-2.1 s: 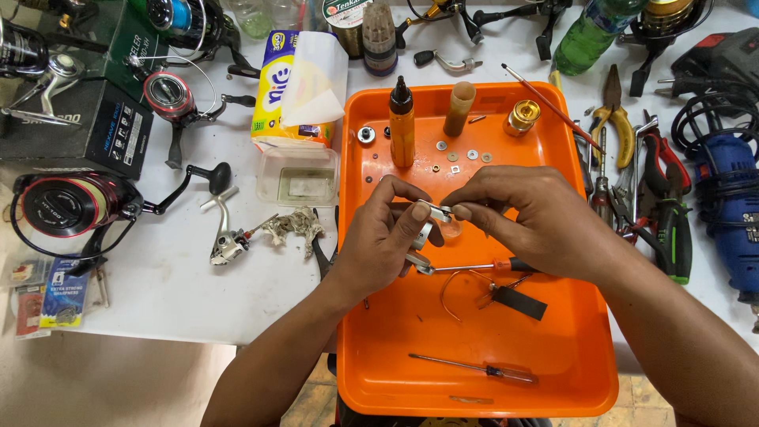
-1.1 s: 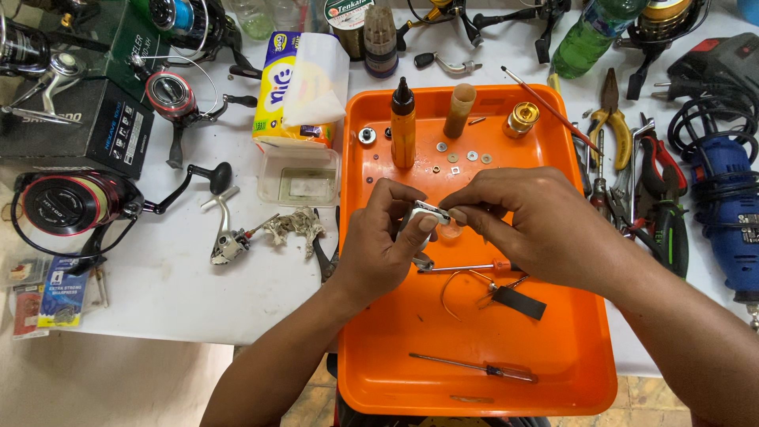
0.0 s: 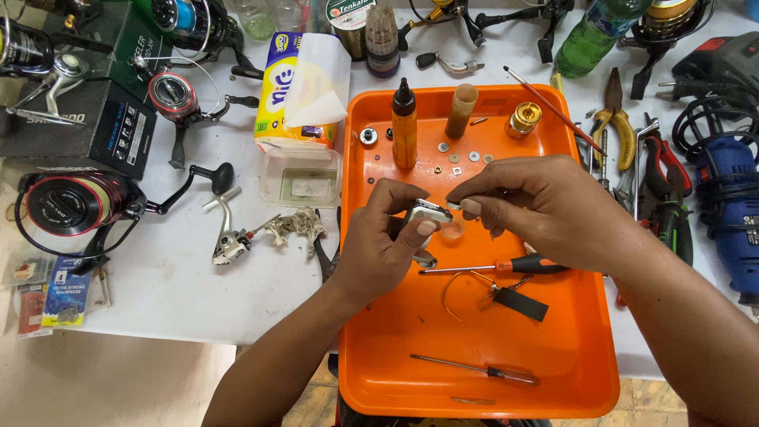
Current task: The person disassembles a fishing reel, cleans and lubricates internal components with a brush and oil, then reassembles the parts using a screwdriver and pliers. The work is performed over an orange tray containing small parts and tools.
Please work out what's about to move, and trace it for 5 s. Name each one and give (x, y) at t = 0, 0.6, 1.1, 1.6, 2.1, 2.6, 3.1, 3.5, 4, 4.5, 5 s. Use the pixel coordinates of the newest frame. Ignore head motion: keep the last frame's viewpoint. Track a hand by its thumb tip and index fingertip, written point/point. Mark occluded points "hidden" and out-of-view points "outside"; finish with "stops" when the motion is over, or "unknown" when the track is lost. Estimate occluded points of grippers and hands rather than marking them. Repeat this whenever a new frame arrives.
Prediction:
silver reel rotor: (423, 223) (435, 232) (437, 238) (434, 241) (431, 239) (429, 240) (432, 239) (430, 236) (429, 238) (425, 246) (425, 246)
small silver bail arm: (458, 206) (485, 219) (501, 229) (501, 250) (512, 256) (507, 256) (510, 244) (475, 212) (462, 217) (456, 219) (454, 217)
left hand: (431, 222)/(423, 201) (434, 237)/(442, 214) (451, 248)/(446, 221) (453, 249)/(438, 229) (449, 251)/(437, 221) (442, 253)/(435, 220) (449, 252)/(440, 222) (445, 239)/(445, 226) (446, 237)/(441, 218) (432, 215)/(433, 221) (433, 213)/(432, 223)
right hand: (473, 203)/(453, 200) (497, 213)/(468, 207) (493, 245)/(484, 229) (484, 248)/(471, 234) (486, 245)/(462, 231) (482, 254)/(459, 238) (495, 243)/(480, 232) (488, 223)/(481, 208) (478, 218)/(464, 207) (470, 215)/(454, 209) (466, 215)/(452, 210)

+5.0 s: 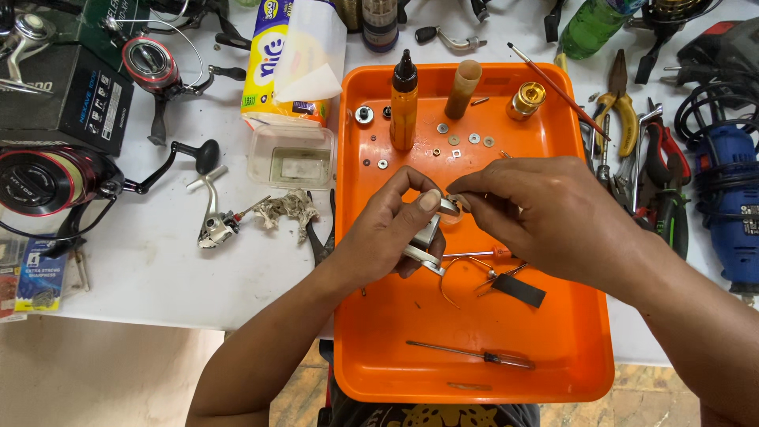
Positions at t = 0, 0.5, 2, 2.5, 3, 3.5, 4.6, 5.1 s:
left hand: (435, 195)/(432, 206) (437, 192)/(429, 204) (431, 185)/(440, 205) (434, 188)/(438, 207) (430, 183)/(438, 210) (428, 181)/(439, 210) (432, 187)/(430, 211) (436, 197)/(441, 205)
right hand: (470, 198)/(454, 193) (469, 196)/(457, 193) (469, 198)/(446, 191) (469, 196)/(446, 179) (463, 192)/(449, 183) (462, 196)/(450, 192) (473, 200)/(455, 196) (472, 203)/(464, 200)

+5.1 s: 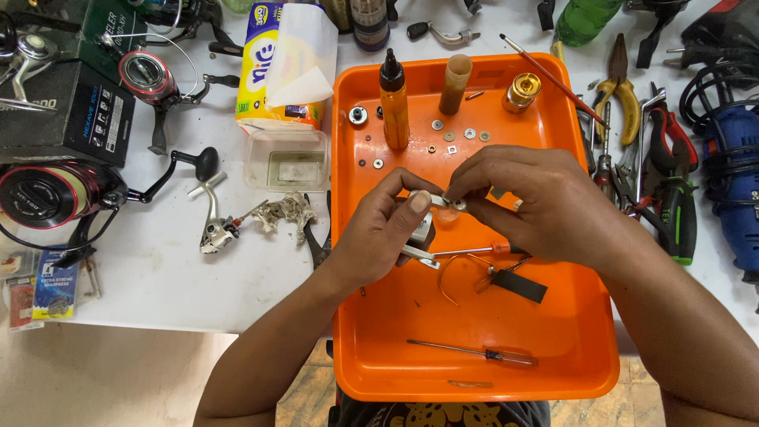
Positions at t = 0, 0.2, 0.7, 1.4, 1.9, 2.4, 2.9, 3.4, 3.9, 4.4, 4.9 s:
silver reel rotor: (420, 228) (421, 226) (420, 218) (413, 219) (411, 220) (408, 221) (407, 221) (405, 220) (408, 245) (419, 259) (427, 259)
small silver bail arm: (455, 204) (454, 204) (454, 201) (450, 207) (452, 208) (448, 206) (445, 205) (441, 205) (448, 229) (443, 244) (454, 245)
left hand: (424, 195)/(432, 203) (425, 200)/(436, 200) (429, 205)/(433, 193) (421, 205)/(426, 196) (420, 208)/(428, 194) (415, 206)/(419, 201) (412, 208)/(419, 198) (412, 205)/(417, 200) (427, 238)/(429, 221) (437, 258)/(432, 242) (453, 259)/(439, 235)
right hand: (461, 200)/(452, 198) (457, 214)/(450, 196) (455, 211)/(442, 193) (454, 215)/(441, 199) (456, 217)/(444, 204) (451, 216)/(442, 203) (448, 218)/(439, 203) (445, 221)/(435, 200) (453, 247)/(442, 227) (446, 258)/(441, 242) (447, 262)/(446, 243)

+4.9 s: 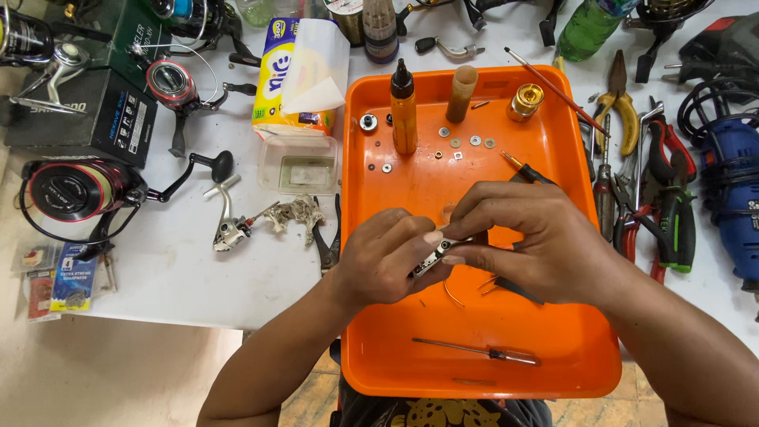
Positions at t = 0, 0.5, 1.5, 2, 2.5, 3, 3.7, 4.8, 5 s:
silver reel rotor: (429, 257) (432, 255) (434, 218) (437, 225) (430, 215) (427, 212) (418, 201) (406, 193) (405, 194)
small silver bail arm: (455, 243) (461, 248) (456, 200) (455, 205) (445, 200) (441, 202) (446, 200) (436, 186) (435, 186)
red-handled paintbrush: (557, 93) (557, 93) (557, 93) (557, 93) (557, 93) (557, 93) (538, 73) (581, 222) (569, 236)
left hand: (454, 258)/(442, 235) (454, 264)/(442, 223) (454, 234)/(462, 178) (461, 243)/(463, 170) (454, 232)/(429, 145) (452, 226)/(415, 140) (435, 212)/(394, 133) (424, 201)/(374, 126) (424, 200)/(373, 127)
right hand: (448, 259)/(448, 241) (452, 265)/(445, 237) (474, 236)/(456, 225) (471, 248)/(455, 228) (458, 223)/(451, 221) (458, 214)/(449, 216) (546, 70)/(560, 70) (492, 210)/(483, 205) (474, 212)/(467, 206)

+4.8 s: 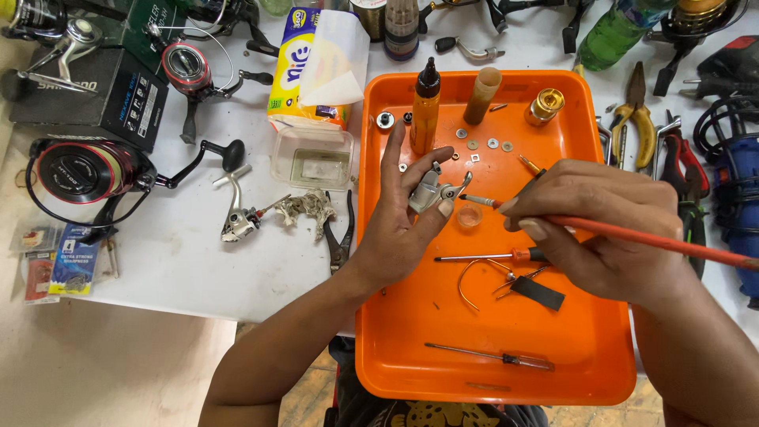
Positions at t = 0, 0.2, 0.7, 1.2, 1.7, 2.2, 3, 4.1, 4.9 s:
silver reel rotor: (427, 193) (426, 194) (426, 194) (425, 194) (427, 195) (422, 186) (395, 170) stops
small silver bail arm: (458, 187) (458, 188) (458, 187) (458, 187) (461, 187) (448, 178) (415, 158) (407, 155) (408, 157)
red-handled paintbrush: (623, 234) (608, 247) (562, 260) (555, 262) (553, 246) (681, 80) (573, 76) (586, 97) (586, 97)
left hand: (445, 202)/(399, 123) (444, 202)/(398, 124) (446, 200)/(397, 123) (447, 201)/(398, 124) (448, 205)/(400, 127) (439, 193)/(396, 123) (409, 174)/(358, 106) (403, 170)/(350, 104) (403, 172)/(352, 104)
right hand: (525, 216)/(514, 210) (504, 217)/(496, 210) (483, 230)/(474, 214) (477, 227)/(478, 215) (464, 218)/(488, 206) (644, 77)/(641, 35) (567, 74)/(575, 74) (511, 155)/(521, 141) (545, 273)/(540, 235)

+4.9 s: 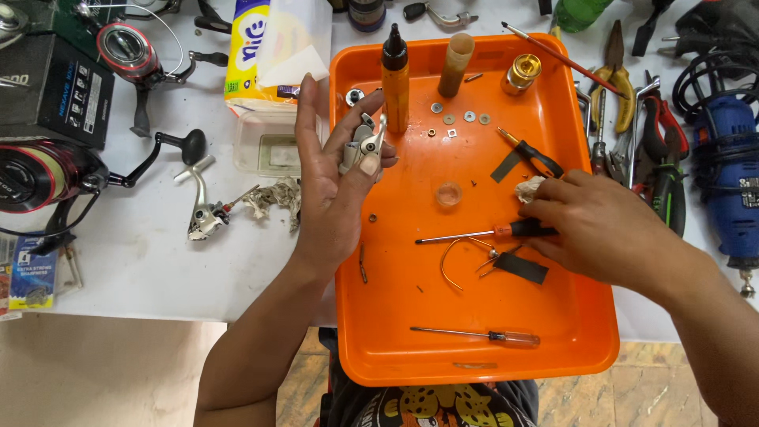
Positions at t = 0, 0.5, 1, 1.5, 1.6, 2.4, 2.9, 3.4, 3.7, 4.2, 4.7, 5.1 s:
silver reel rotor: (359, 148) (364, 151) (376, 155) (393, 170) (396, 173) (397, 185) (403, 188) (404, 186) (404, 186) (397, 185) (391, 188) (390, 184)
small silver bail arm: (376, 138) (378, 139) (395, 146) (424, 163) (428, 166) (435, 174) (441, 176) (443, 175) (443, 175) (435, 171) stops
black and orange screwdriver: (503, 231) (494, 291) (487, 299) stops
crumpled white tissue: (530, 190) (549, 239) (531, 269) stops
black sandpaper strip: (521, 268) (513, 304) (506, 312) stops
left hand: (372, 154)/(310, 81) (379, 154)/(320, 85) (391, 162)/(331, 89) (412, 180)/(356, 98) (413, 188)/(358, 100) (426, 196)/(352, 108) (433, 193)/(369, 106) (429, 196)/(367, 106) (431, 196)/(367, 107) (432, 192)/(350, 113) (428, 193)/(361, 118) (421, 191)/(358, 112)
right hand: (528, 248)/(522, 210) (523, 305)/(526, 290) (533, 181)/(538, 169) (527, 180)/(532, 172) (515, 186)/(513, 177) (437, 187)/(444, 182) (454, 173)/(461, 188) (448, 178)/(457, 183) (449, 181)/(450, 180) (436, 178)/(442, 186) (437, 188)/(441, 187) (439, 186)/(439, 183)

